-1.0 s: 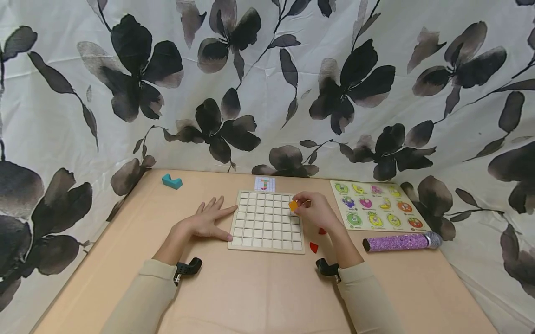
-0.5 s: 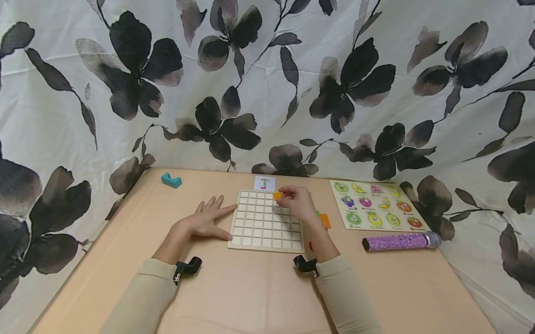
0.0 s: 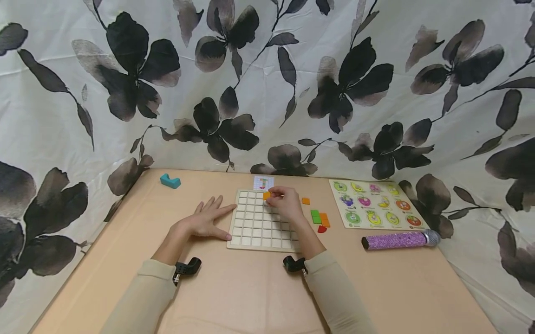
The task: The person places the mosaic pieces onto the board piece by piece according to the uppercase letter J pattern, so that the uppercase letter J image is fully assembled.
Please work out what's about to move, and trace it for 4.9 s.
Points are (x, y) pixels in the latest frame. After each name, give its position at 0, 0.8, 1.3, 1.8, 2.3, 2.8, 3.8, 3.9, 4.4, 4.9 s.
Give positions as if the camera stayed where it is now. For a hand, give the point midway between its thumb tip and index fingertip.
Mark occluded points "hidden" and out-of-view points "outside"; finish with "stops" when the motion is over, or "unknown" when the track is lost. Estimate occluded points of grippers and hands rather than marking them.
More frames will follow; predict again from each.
orange square mosaic tile: (267, 196) (259, 198) (259, 201) stops
right hand: (265, 197) (257, 199) (258, 202) (257, 203) (259, 206) (265, 195) (300, 193) (302, 194) (309, 202) (312, 209)

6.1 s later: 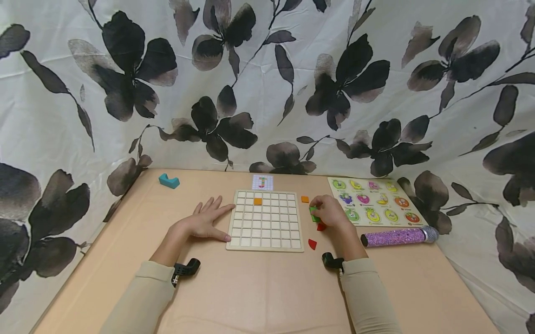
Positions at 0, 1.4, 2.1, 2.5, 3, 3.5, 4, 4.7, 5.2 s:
green square mosaic tile: (313, 210) (306, 206) (298, 202) (291, 199) (278, 197) (270, 197) (269, 198) (267, 201) (267, 202)
right hand: (309, 210) (305, 203) (298, 201) (291, 199) (278, 196) (268, 198) stops

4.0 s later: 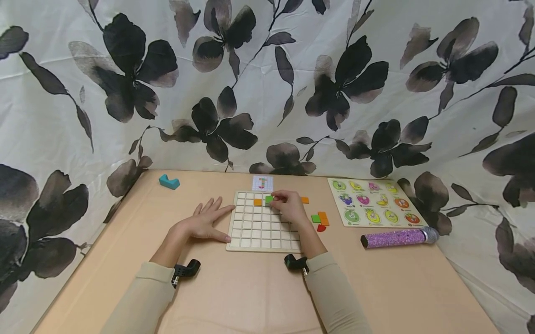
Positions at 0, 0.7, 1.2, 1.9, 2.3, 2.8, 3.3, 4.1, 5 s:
right hand: (268, 200) (267, 202) (266, 202) (266, 202) (266, 202) (268, 198) (272, 195) (291, 191) (302, 196)

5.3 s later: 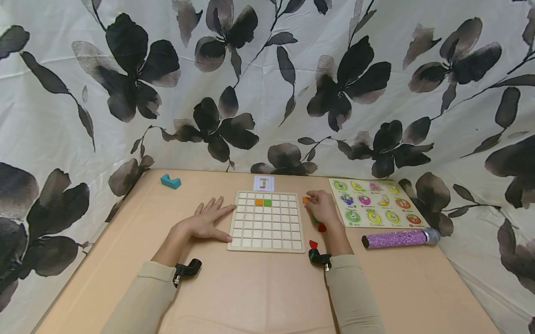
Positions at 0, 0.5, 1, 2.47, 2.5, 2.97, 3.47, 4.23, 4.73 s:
orange square mosaic tile: (306, 200) (305, 201) (304, 201) (300, 199) (300, 199) (293, 200) (284, 198) (276, 202) (276, 203)
right hand: (305, 198) (305, 200) (304, 202) (300, 199) (299, 199) (293, 200) (284, 198) (275, 201) (275, 202)

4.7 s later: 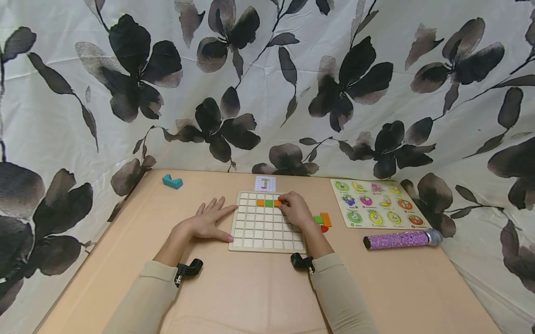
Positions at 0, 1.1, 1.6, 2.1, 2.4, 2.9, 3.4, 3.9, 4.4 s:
right hand: (277, 203) (276, 203) (275, 203) (276, 200) (280, 199) (291, 197) (304, 199) (315, 202) (320, 209)

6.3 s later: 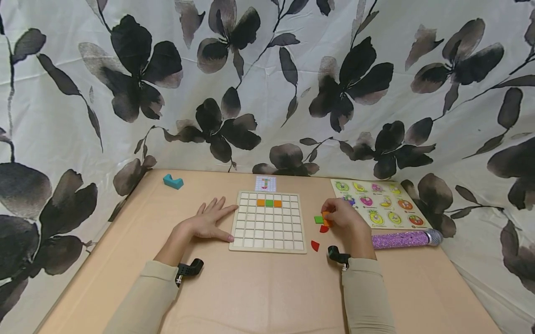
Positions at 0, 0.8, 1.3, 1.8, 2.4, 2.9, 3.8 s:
orange square mosaic tile: (325, 215) (323, 211) (317, 210) (307, 207) (294, 204) (284, 203) (274, 203)
right hand: (323, 215) (322, 209) (316, 208) (306, 205) (294, 204) (285, 204) (274, 205)

